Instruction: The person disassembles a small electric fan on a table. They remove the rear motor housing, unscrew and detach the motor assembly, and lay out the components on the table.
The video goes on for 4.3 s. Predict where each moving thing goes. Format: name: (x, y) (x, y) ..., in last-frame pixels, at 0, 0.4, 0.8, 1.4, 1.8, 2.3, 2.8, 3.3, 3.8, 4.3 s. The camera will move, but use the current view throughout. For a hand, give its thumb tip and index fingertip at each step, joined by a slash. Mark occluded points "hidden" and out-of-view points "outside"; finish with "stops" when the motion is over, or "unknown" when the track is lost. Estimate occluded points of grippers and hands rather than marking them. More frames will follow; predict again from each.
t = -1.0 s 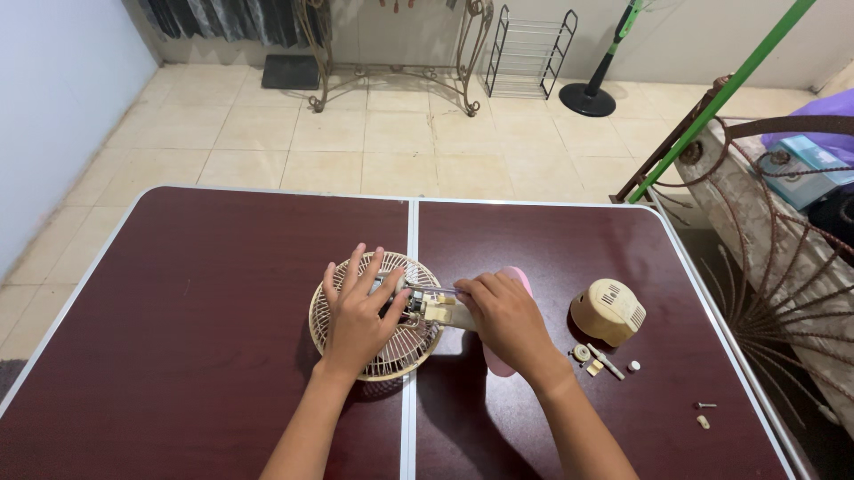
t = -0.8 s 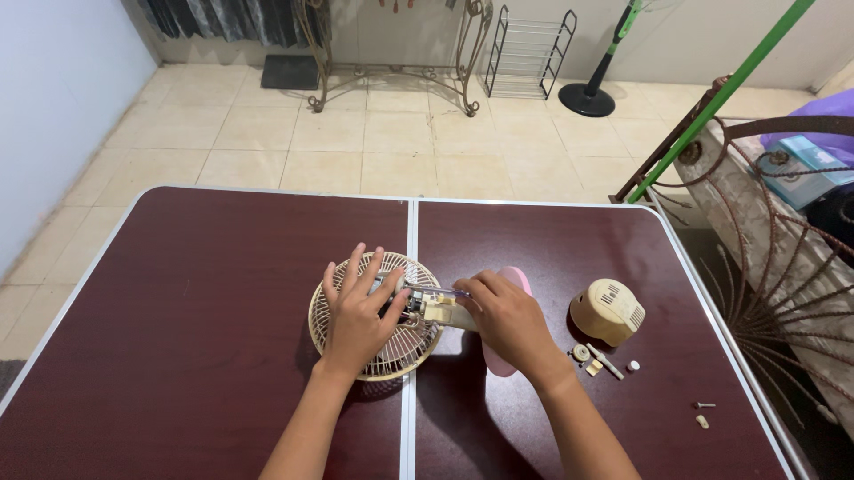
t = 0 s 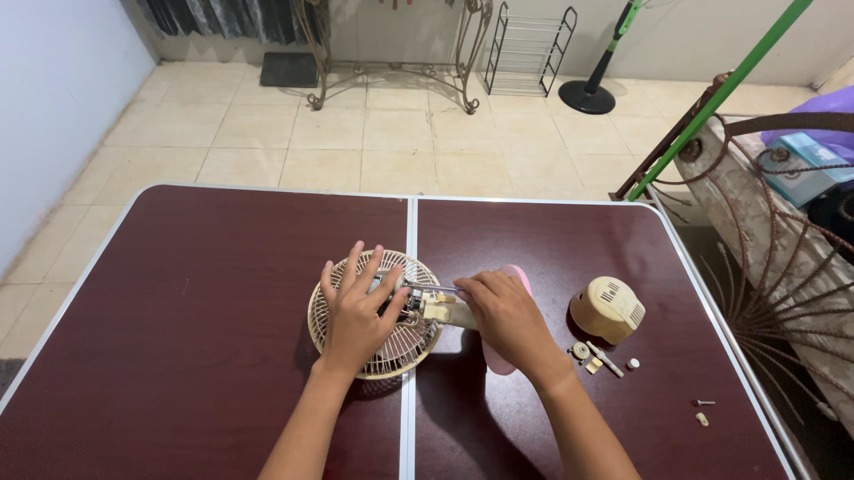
blue-handled screwdriver: (448, 289) (449, 290) (448, 291) (448, 290) (448, 290) (448, 290) (448, 291) (480, 283) (556, 308) (554, 334)
right hand: (462, 299)/(456, 283) (461, 299)/(461, 285) (458, 305)/(461, 287) (457, 304)/(461, 289) (458, 301)/(459, 286) (459, 301)/(459, 289) (458, 302)/(458, 290) (492, 302)/(492, 290) (562, 320)/(564, 310) (556, 342)/(555, 335)

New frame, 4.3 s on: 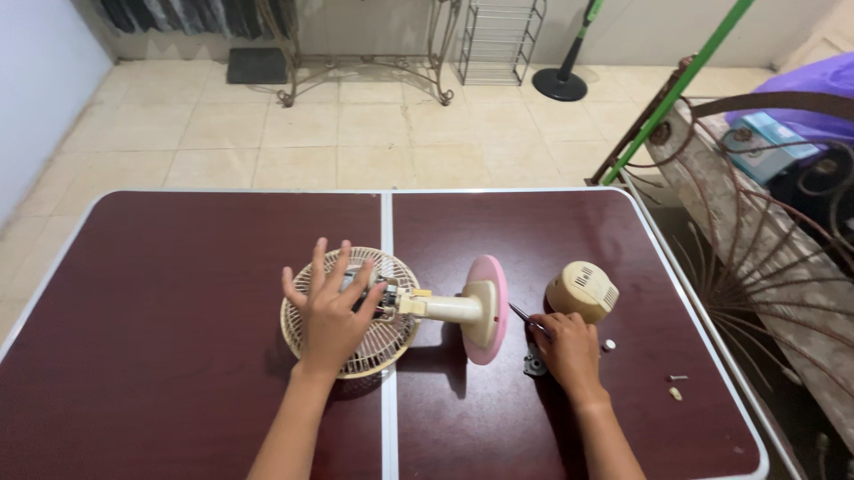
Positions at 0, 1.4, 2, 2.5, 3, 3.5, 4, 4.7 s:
small metal motor screw: hidden hidden (370, 279) (401, 284) (460, 289) (527, 301) hidden hidden
left hand: (385, 288)/(374, 264) (374, 286)/(366, 262) (370, 291)/(362, 261) (393, 296)/(378, 257) (452, 313)/(446, 272) (522, 332)/(522, 288) (582, 359)/(589, 312) (576, 382)/(577, 329)
right hand: (532, 329)/(531, 322) (379, 284)/(386, 277) (377, 285)/(376, 276) (408, 289)/(405, 276) (464, 294)/(468, 281) (528, 310)/(538, 298) (587, 335)/(595, 323) (591, 368)/(596, 361)

